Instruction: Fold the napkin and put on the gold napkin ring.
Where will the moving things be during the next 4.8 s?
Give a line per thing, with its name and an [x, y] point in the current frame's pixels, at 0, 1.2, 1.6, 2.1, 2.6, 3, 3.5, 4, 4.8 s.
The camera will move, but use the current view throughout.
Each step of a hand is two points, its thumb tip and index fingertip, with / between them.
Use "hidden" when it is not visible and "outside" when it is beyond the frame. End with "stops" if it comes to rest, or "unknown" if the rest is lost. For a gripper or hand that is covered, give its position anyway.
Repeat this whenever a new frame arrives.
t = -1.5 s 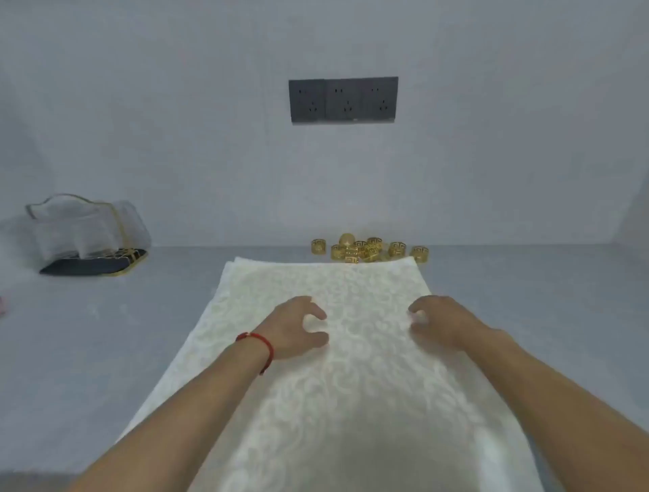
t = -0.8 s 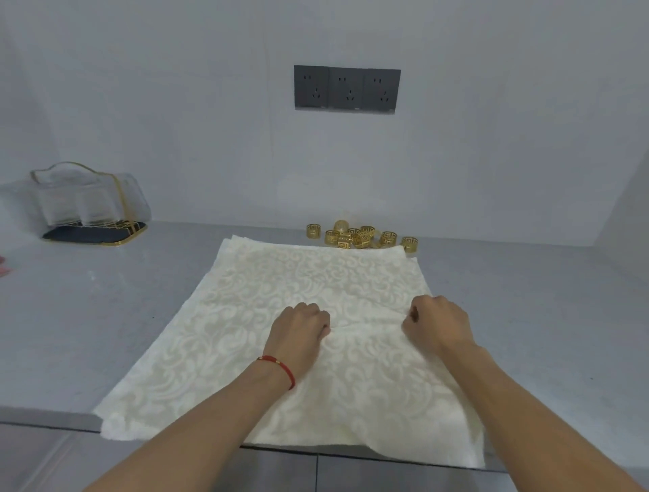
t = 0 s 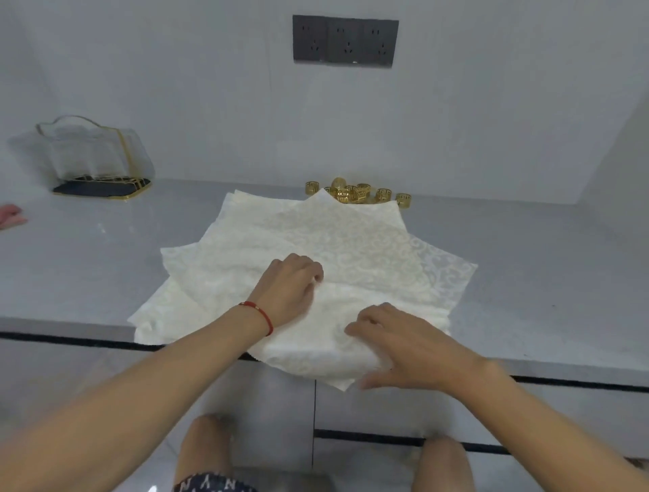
cream patterned cloth napkin: [324, 284] [325, 275] [325, 280] [321, 261] [320, 265] stops
left hand: [308, 282]/[317, 281] [289, 253]/[283, 270] [298, 263]/[287, 273] [288, 219]/[283, 226] [316, 226]/[320, 214] [315, 227]/[319, 215] [320, 226]/[321, 214] [319, 225]/[321, 213] [313, 207]/[315, 212]
right hand: [359, 377]/[347, 329] [366, 291]/[358, 276] [363, 263]/[388, 267] [352, 219]/[359, 223] [326, 231]/[324, 221] [326, 232]/[326, 220] [332, 202]/[330, 203] [327, 207]/[323, 207] [333, 211]/[326, 212]

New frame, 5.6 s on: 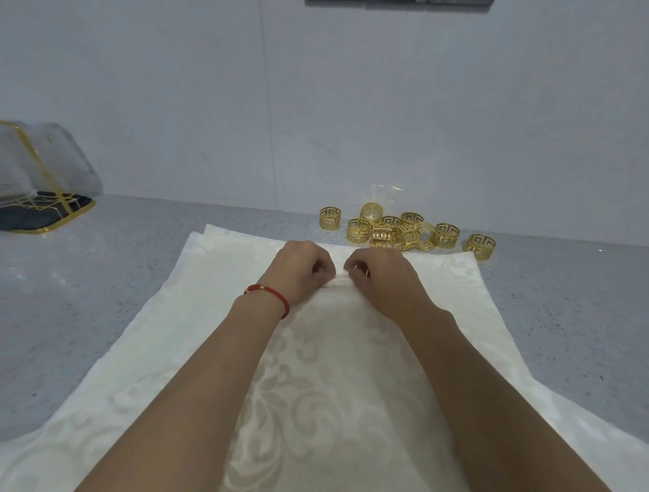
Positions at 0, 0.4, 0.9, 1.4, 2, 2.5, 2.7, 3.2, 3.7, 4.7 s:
cream patterned cloth napkin: [340, 385] [343, 384] [340, 394] [345, 392] [342, 385] [345, 388] [342, 387] [344, 394] [344, 393] [347, 405]
left hand: [319, 273]/[329, 276] [326, 268]/[326, 269] [315, 271]/[330, 275] [322, 275]/[327, 271] [317, 285]/[325, 283] [313, 292]/[321, 309] [310, 295]/[326, 299] [299, 311]/[323, 312] [302, 310]/[307, 316] [273, 328]/[298, 333]
right hand: [358, 267]/[347, 271] [365, 270]/[357, 271] [366, 271]/[356, 275] [369, 275]/[360, 272] [368, 292]/[363, 287] [381, 294]/[379, 305] [376, 299]/[372, 293] [394, 312]/[382, 323] [390, 310]/[386, 313] [420, 339]/[405, 336]

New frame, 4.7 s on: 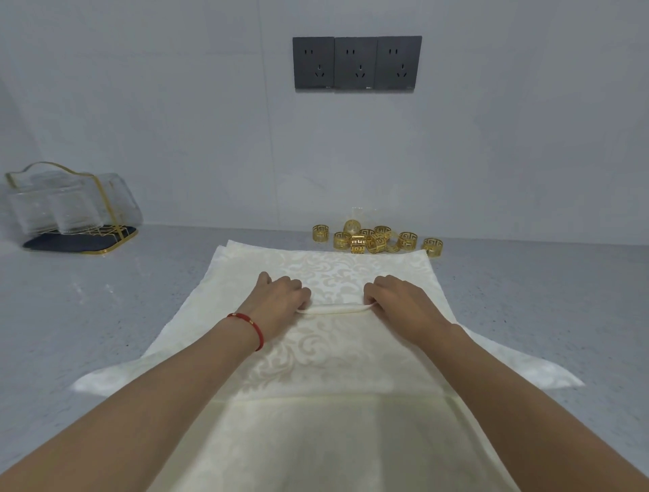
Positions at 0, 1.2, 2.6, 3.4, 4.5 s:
cream patterned cloth napkin: [335, 350] [334, 346] [336, 356] [334, 361] [333, 368]
left hand: [282, 301]/[300, 303] [284, 307]/[294, 307] [294, 340]/[284, 328] [271, 345]/[280, 343] [270, 352]/[279, 351]
right hand: [383, 304]/[373, 302] [385, 305]/[372, 303] [410, 334]/[389, 325] [426, 364]/[404, 355] [394, 352]/[384, 350]

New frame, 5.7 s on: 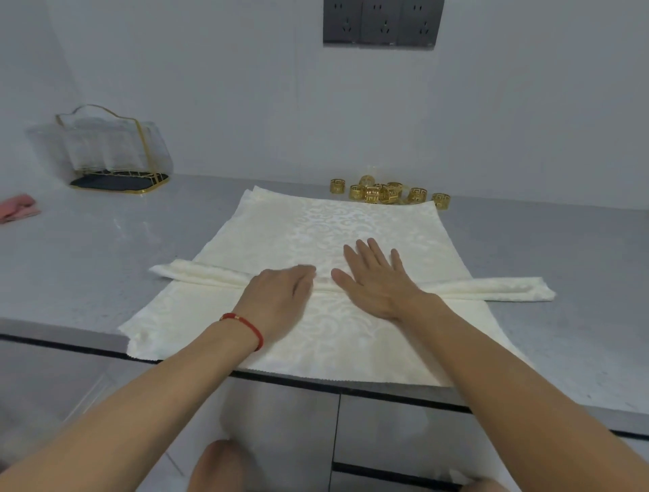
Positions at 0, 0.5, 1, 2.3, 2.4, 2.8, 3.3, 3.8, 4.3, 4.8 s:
cream patterned cloth napkin: [335, 285] [338, 283] [335, 287] [365, 292] [365, 286] [361, 297] [358, 288] [363, 287] stops
left hand: [309, 275]/[319, 283] [321, 283]/[303, 280] [310, 277]/[318, 279] [344, 289]/[325, 285] [344, 288]/[325, 283] [344, 290]/[325, 288] [339, 280]/[338, 279] [363, 286]/[332, 281] [361, 285]/[347, 264] [361, 279]/[355, 271]
right hand: [336, 271]/[348, 245] [328, 279]/[344, 246] [328, 280]/[343, 246] [379, 280]/[389, 270] [377, 270]/[386, 277] [376, 289]/[386, 284] [366, 279]/[384, 279] [372, 276]/[386, 274] [369, 284]/[365, 274] [372, 285]/[365, 274]

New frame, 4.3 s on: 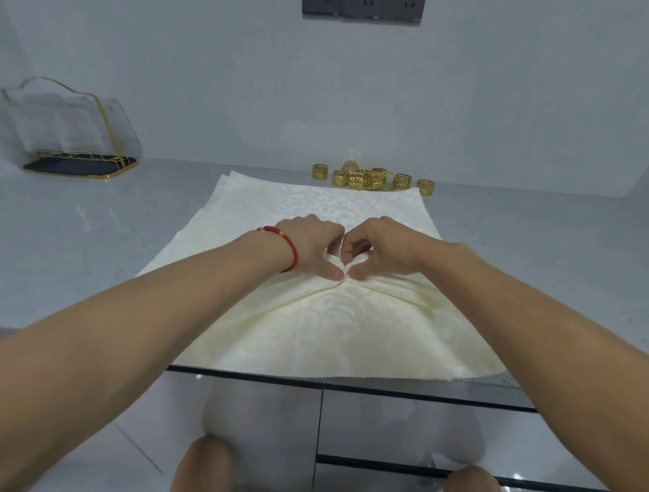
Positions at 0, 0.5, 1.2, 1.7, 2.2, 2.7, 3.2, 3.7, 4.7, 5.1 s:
cream patterned cloth napkin: [345, 274] [347, 273] [358, 264] [338, 215] [345, 208] [349, 204] [358, 207] [359, 212] [383, 215] [389, 215]
gold napkin ring: [426, 188] [426, 188] [426, 188] [426, 188] [435, 184] [452, 209] [423, 210] [410, 220] [401, 208] [408, 212]
left hand: [344, 275]/[330, 253] [344, 269]/[338, 261] [344, 270]/[345, 254] [328, 220]/[320, 212] [327, 212]/[326, 207] [332, 214]/[328, 208] [340, 218]/[335, 213] [344, 224]/[339, 218] [365, 227]/[365, 218] [366, 227]/[368, 219]
right hand: [352, 274]/[348, 264] [356, 275]/[349, 263] [362, 260]/[353, 257] [436, 198]/[436, 187] [433, 189]/[435, 188] [448, 209]/[468, 205] [422, 213]/[427, 194] [407, 235]/[413, 210] [408, 197]/[417, 214] [415, 213]/[408, 211]

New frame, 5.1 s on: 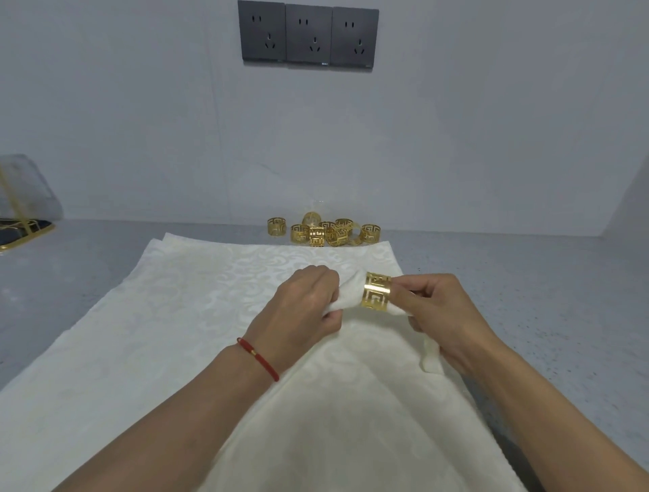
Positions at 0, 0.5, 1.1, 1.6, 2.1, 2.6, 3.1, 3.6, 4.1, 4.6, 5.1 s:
cream patterned cloth napkin: [353, 292] [358, 306] [352, 309] [339, 306] [356, 305] [366, 295] [452, 278] [547, 294] [564, 258] [534, 232] [574, 219]
gold napkin ring: [376, 291] [380, 303] [359, 302] [339, 298] [359, 298] [371, 287] [457, 266] [556, 288] [567, 256] [537, 229] [579, 216]
left hand: [325, 307]/[325, 301] [322, 313]/[327, 309] [373, 313]/[372, 281] [347, 317]/[342, 281] [343, 306]/[342, 275] [358, 283]/[358, 268] [409, 264]/[413, 255] [508, 297]/[501, 294] [546, 245]/[522, 244] [518, 225]/[501, 225] [514, 265]/[521, 247]
right hand: [385, 287]/[376, 286] [379, 298]/[375, 298] [370, 302]/[367, 305] [374, 310]/[373, 286] [376, 287]/[384, 295] [393, 279]/[392, 267] [478, 251]/[467, 248] [568, 273]/[558, 270] [627, 296]/[635, 273] [612, 296]/[615, 274] [582, 300]/[575, 281]

